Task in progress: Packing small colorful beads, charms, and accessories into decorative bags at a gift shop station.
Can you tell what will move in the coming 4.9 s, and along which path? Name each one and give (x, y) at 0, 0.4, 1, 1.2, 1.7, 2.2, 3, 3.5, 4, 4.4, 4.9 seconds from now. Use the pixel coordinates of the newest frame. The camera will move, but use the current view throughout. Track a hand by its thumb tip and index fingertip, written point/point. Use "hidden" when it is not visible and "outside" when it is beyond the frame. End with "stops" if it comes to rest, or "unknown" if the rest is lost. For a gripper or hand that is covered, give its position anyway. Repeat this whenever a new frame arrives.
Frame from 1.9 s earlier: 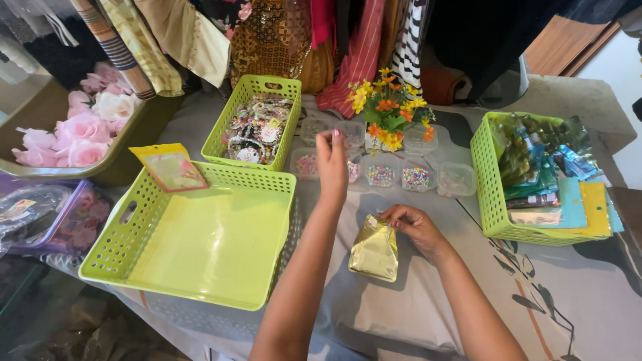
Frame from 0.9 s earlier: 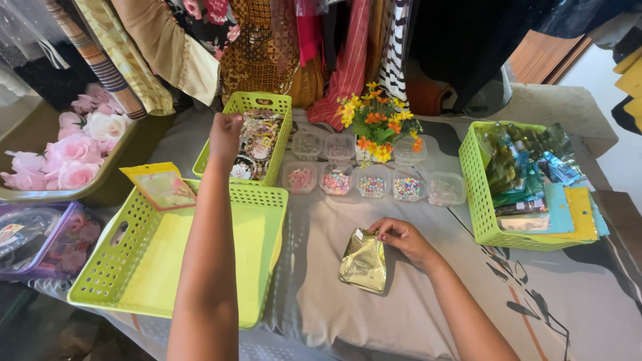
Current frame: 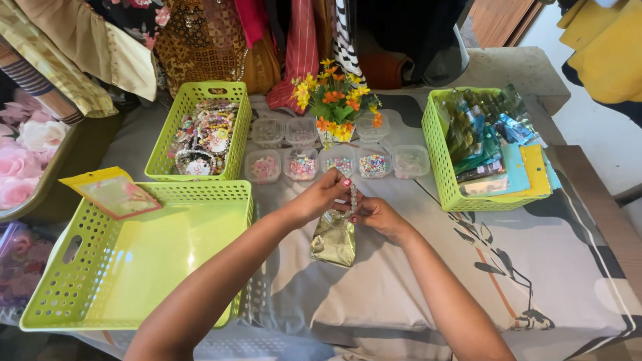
gold foil pouch: (334, 239) (333, 241) (333, 239) (337, 236) (336, 231) (339, 232) (349, 218) (342, 232) (337, 223) (342, 222) (341, 213)
pale bead bracelet: (352, 200) (343, 213) (341, 210) (341, 214) (340, 219) (342, 221) (350, 216) (344, 228) (339, 224) (342, 222) (343, 215)
left hand: (345, 181)/(347, 187) (345, 204)/(344, 201) (338, 205)/(342, 201) (327, 208)/(346, 204) (342, 201)/(340, 196) (340, 225)/(344, 211) (332, 177)/(371, 201) (331, 196)/(367, 209) (326, 194)/(356, 199) (338, 201)/(348, 198) (340, 201)/(339, 196)
right hand: (352, 221)/(345, 216) (352, 221)/(352, 220) (352, 221)/(355, 221) (355, 220)/(357, 219) (357, 216)/(361, 216) (361, 214)/(362, 214) (373, 201)/(370, 201) (362, 219)/(355, 210) (350, 214)/(346, 208) (352, 219)/(353, 212) (348, 201)/(348, 182)

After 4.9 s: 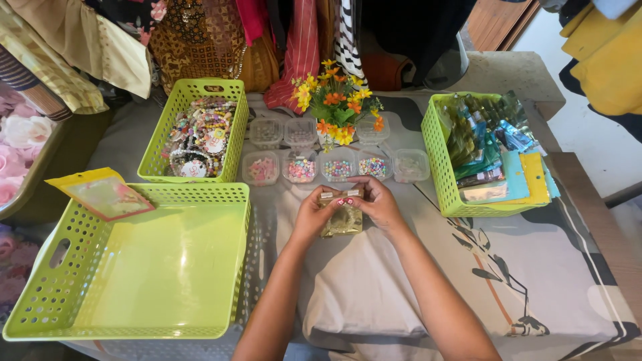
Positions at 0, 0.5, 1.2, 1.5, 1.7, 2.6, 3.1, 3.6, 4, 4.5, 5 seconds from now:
gold foil pouch: (342, 214) (342, 211) (309, 244) (167, 224) (123, 210) (108, 208) (98, 203) (106, 210) stops
teal and green window pouch: (513, 178) (513, 178) (513, 178) (513, 178) (513, 178) (513, 178) (513, 178) (513, 178) (513, 178) (505, 164) (518, 143)
left hand: (340, 201)/(339, 196) (338, 197)/(337, 195) (307, 235)/(309, 218) (147, 216)/(157, 202) (98, 206)/(103, 196) (125, 215)/(152, 191) (134, 222)/(150, 205) (310, 161)/(310, 143) (359, 197)/(356, 188) (356, 215)/(355, 203) (356, 215)/(354, 204)
right hand: (348, 201)/(348, 182) (350, 197)/(353, 182) (370, 189)/(352, 186) (367, 186)/(353, 186) (363, 189)/(350, 190) (358, 193)/(347, 194) (356, 194)/(346, 196) (360, 192)/(351, 192) (459, 161)/(461, 152) (504, 179)/(514, 179) (550, 141)/(554, 147)

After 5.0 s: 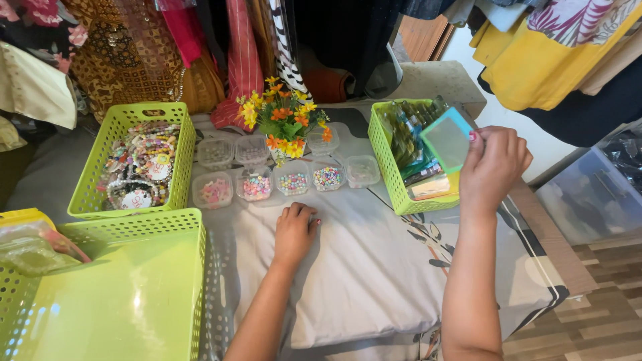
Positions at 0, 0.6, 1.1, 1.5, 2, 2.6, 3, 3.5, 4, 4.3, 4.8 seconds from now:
teal and green window pouch: (448, 140) (313, 247) (312, 245) (313, 251) (311, 247) (310, 247) (311, 252) (296, 251) (306, 242) stops
left hand: (316, 223)/(314, 213) (269, 204)/(309, 212) (276, 205)/(317, 213) (284, 209)/(317, 219) (275, 205)/(314, 210) (271, 205)/(311, 209) (293, 216)/(317, 223) (277, 218)/(313, 213) (289, 213)/(312, 213) (228, 170)/(237, 167) (151, 164)/(148, 150)
right hand: (474, 136)/(478, 141) (301, 209)/(308, 206) (304, 209)/(307, 208) (303, 220)/(304, 210) (303, 212)/(303, 211) (295, 220)/(294, 209) (302, 221)/(306, 216) (317, 222)/(313, 215) (314, 201)/(314, 209) (315, 202)/(313, 206) (317, 204)/(318, 209)

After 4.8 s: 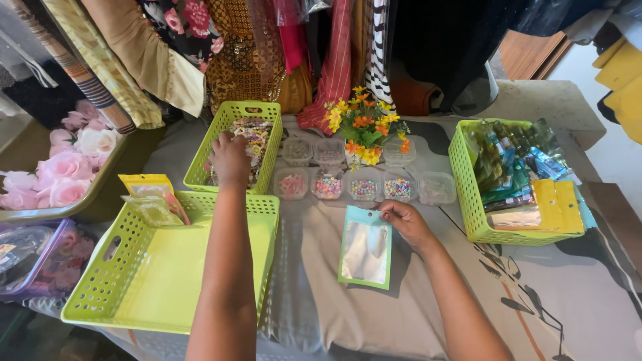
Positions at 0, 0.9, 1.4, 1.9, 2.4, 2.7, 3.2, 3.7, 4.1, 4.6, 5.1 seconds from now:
teal and green window pouch: (366, 248) (364, 248) (379, 253) (365, 245) (331, 247) (325, 244) (332, 242) (339, 247) (341, 251) (346, 264) (345, 265)
colorful bead bracelet with tag: hidden (282, 141) (340, 226) (349, 223) (358, 220) (349, 217) (364, 224) (367, 222) (365, 226) (359, 220) (343, 229)
left hand: (243, 157)/(243, 144) (264, 114)/(264, 119) (357, 188)/(359, 195) (346, 183)/(373, 214) (290, 209)/(341, 217) (279, 212)/(330, 212) (287, 207)/(334, 208) (305, 208)/(346, 217) (312, 210)/(350, 225) (311, 235)/(368, 237) (312, 232)/(368, 243)
right hand: (382, 215)/(382, 219) (378, 215)/(378, 219) (391, 214)/(389, 220) (387, 212)/(386, 218) (362, 218)/(364, 205) (349, 229)/(362, 216) (372, 217)/(377, 216) (369, 233)/(387, 213) (367, 223)/(375, 215) (366, 202)/(357, 196) (340, 234)/(334, 228)

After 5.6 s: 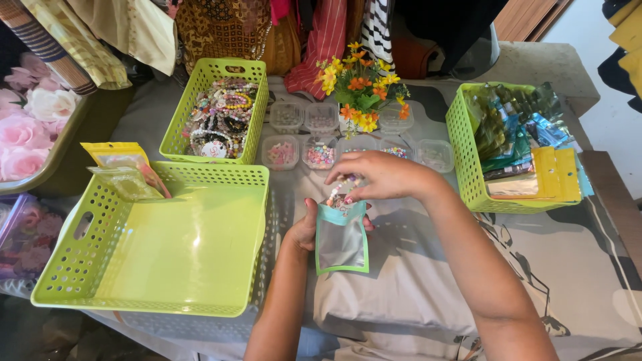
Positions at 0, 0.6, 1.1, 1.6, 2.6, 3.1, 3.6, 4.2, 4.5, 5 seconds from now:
teal and green window pouch: (342, 237) (343, 235) (342, 236) (344, 234) (351, 211) (349, 211) (344, 206) (202, 167) (175, 171) (179, 168)
colorful bead bracelet with tag: (344, 193) (342, 201) (341, 232) (343, 239) (351, 219) (349, 219) (344, 212) (201, 172) (175, 173) (180, 172)
left hand: (303, 201)/(363, 202) (303, 196)/(365, 204) (300, 193)/(356, 193) (304, 188)/(360, 197) (340, 187)/(341, 187) (341, 187)/(338, 188) (333, 182)/(327, 178) (182, 147)/(182, 134) (157, 158)/(155, 150) (166, 166)/(160, 149)
right hand: (347, 205)/(330, 184) (351, 189)/(331, 184) (332, 212)/(329, 201) (339, 223)/(339, 205) (353, 188)/(356, 177) (353, 189)/(358, 185) (383, 166)/(368, 172) (380, 161)/(359, 172) (378, 164)/(357, 175) (373, 167)/(357, 176)

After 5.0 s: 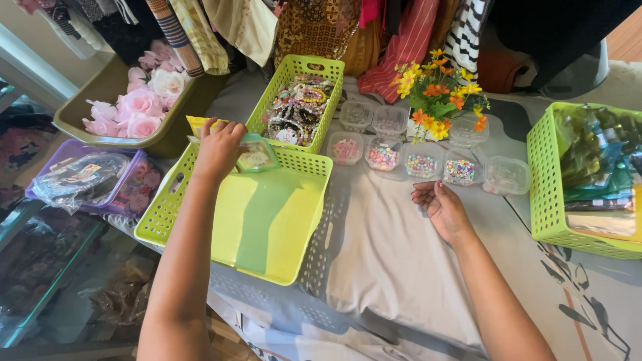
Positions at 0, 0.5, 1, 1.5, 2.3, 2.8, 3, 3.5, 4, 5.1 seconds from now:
yellow and pink window pouch: (607, 220) (607, 220) (607, 220) (619, 225) outside (417, 238) (415, 235) (415, 235) (412, 233) (407, 241)
left hand: (244, 149)/(243, 134) (251, 158)/(262, 117) (442, 187)/(439, 173) (452, 231)/(449, 220) (455, 229)/(450, 223) (388, 184)/(434, 205) (394, 189)/(427, 206) (383, 185)/(429, 200) (378, 181)/(426, 193) (399, 200)/(444, 222)
right hand: (440, 182)/(420, 188) (438, 184)/(420, 187) (470, 181)/(459, 177) (640, 224)/outside outside (426, 199)/(435, 199) (426, 198)/(423, 192) (420, 208)/(416, 186) (416, 208)/(412, 187) (430, 207)/(432, 212)

